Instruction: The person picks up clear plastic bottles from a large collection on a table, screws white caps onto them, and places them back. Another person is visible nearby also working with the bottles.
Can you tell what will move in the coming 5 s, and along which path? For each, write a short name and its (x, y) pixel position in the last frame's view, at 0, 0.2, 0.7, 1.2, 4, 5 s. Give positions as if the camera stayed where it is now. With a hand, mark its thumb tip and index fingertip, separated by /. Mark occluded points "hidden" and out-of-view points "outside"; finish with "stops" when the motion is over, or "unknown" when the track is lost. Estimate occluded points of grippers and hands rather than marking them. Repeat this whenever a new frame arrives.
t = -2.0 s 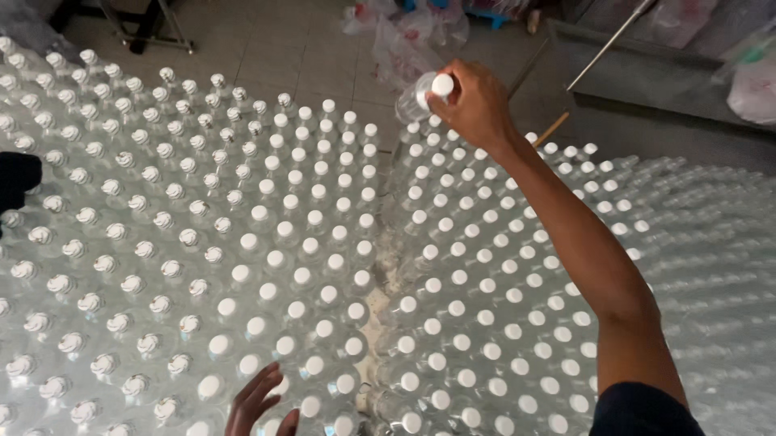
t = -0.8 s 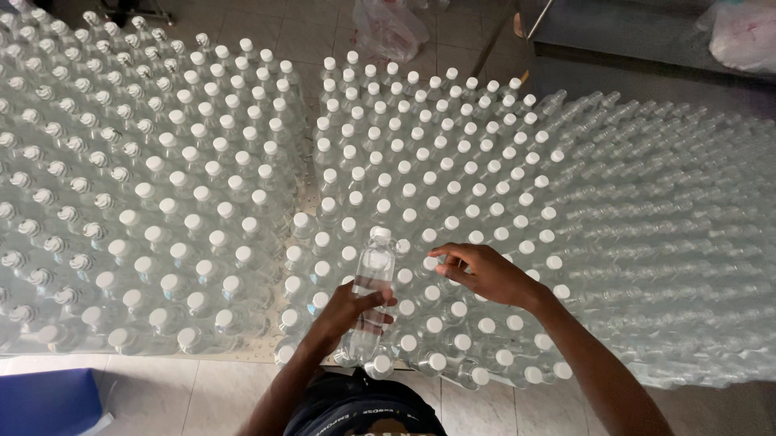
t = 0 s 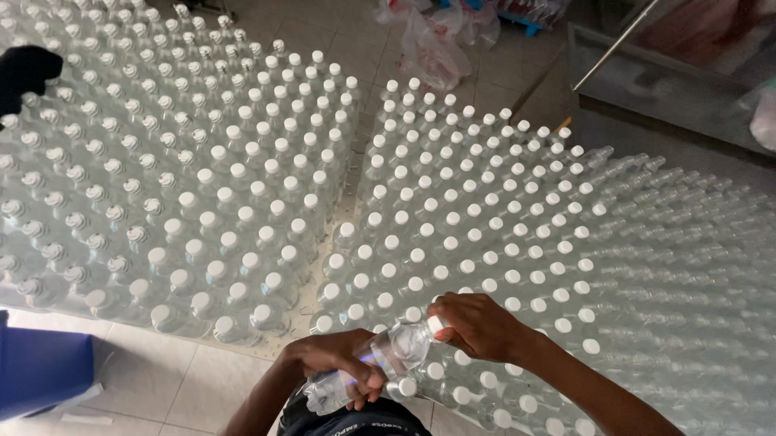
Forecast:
clear plastic bottle with white cap: (373, 361) (375, 359) (368, 323) (356, 328) (317, 68) hidden
left hand: (376, 385)/(388, 379) (384, 384)/(403, 356) (372, 358)/(371, 315) (360, 363)/(373, 319) unknown
right hand: (436, 334)/(434, 318) (439, 322)/(439, 322) (423, 318)/(421, 281) (411, 288)/(422, 315) (315, 70)/(323, 72) (301, 351)/(319, 327)

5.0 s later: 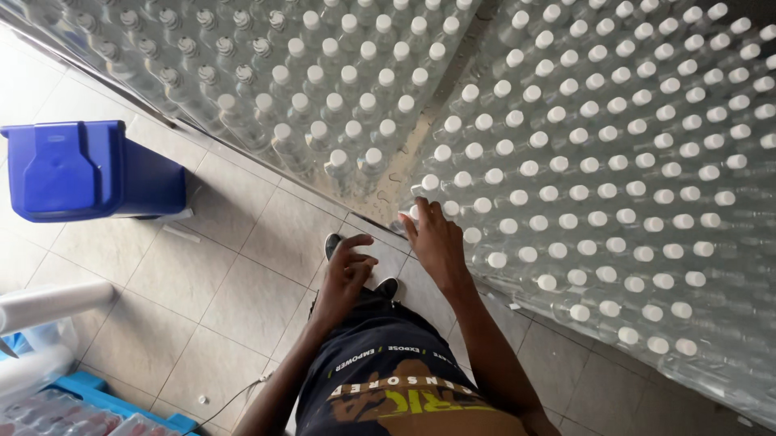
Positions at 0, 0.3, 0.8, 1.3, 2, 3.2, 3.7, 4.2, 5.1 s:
clear plastic bottle with white cap: (410, 219) (398, 223) (369, 225) (371, 218) (464, 222) (485, 283) (456, 287) (409, 276) (379, 206)
left hand: (371, 260)/(370, 237) (400, 266)/(380, 214) (372, 250)/(379, 207) (376, 241)/(381, 202) (495, 235)/(484, 219) (504, 323)/(511, 292) (449, 317)/(477, 303) (411, 289)/(420, 259) (385, 240)/(362, 208)
right hand: (401, 219)/(419, 202) (394, 220)/(409, 213) (402, 236)/(406, 204) (415, 254)/(416, 235) (518, 263)/(513, 253) (548, 303)/(553, 275) (521, 323)/(528, 287) (466, 259)/(478, 287) (378, 201)/(383, 185)

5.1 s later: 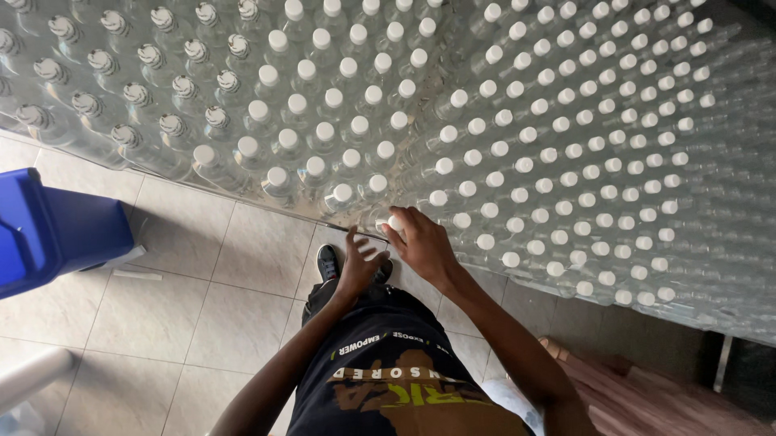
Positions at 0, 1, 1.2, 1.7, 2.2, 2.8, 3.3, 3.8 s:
clear plastic bottle with white cap: hidden (481, 237) (513, 233) (535, 216) (541, 219) (547, 257) (503, 263) (497, 265)
left hand: (391, 256)/(358, 226) (484, 279)/(464, 198) (522, 260)/(496, 214) (568, 224)/(539, 216) (576, 225)/(545, 217) (558, 295)/(548, 254) (524, 297)/(517, 267) (516, 288)/(517, 274)
right hand: (389, 227)/(390, 210) (499, 247)/(501, 216) (564, 203)/(565, 173) (602, 225)/(594, 216) (601, 218)/(593, 211) (614, 246)/(603, 223) (577, 235)/(574, 252) (580, 237)/(572, 254)

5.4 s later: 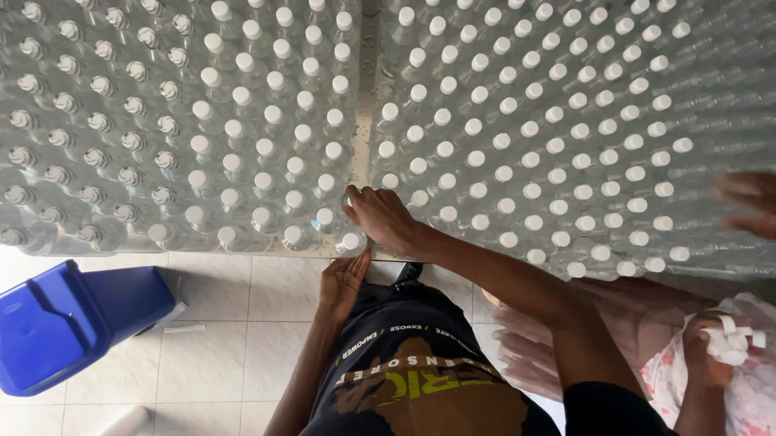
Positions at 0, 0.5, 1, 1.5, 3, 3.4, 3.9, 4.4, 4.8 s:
clear plastic bottle with white cap: (389, 183) (389, 183) (374, 183) (464, 182) (485, 232) (483, 247) (467, 256) (484, 299) (494, 245)
left hand: (349, 258)/(357, 253) (356, 253)/(362, 245) (345, 270)/(352, 260) (448, 232)/(418, 132) (461, 216)/(464, 234) (449, 272)/(457, 244) (442, 283)/(450, 248) (473, 318)/(480, 315) (499, 268)/(494, 225)
right hand: (347, 207)/(354, 204) (344, 210)/(350, 197) (374, 185)/(370, 180) (469, 170)/(462, 146) (567, 233)/(547, 208) (544, 247)/(539, 231) (513, 232)/(535, 255) (536, 293)/(528, 268) (527, 224)/(543, 235)

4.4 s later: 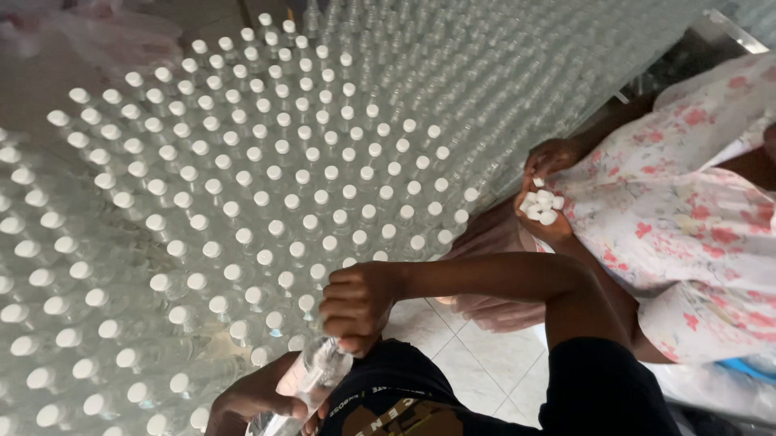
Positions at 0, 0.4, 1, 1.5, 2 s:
clear plastic bottle with white cap: (306, 385) (334, 306) (261, 270) (129, 342) (145, 349)
left hand: (306, 411)/(334, 389) (346, 323)/(321, 292) (251, 274)/(265, 242) (144, 426)/(132, 411) (225, 421)/(238, 405)
right hand: (339, 344)/(337, 320) (355, 263)/(369, 263) (307, 216)/(302, 227) (130, 347)/(122, 330) (143, 352)/(148, 337)

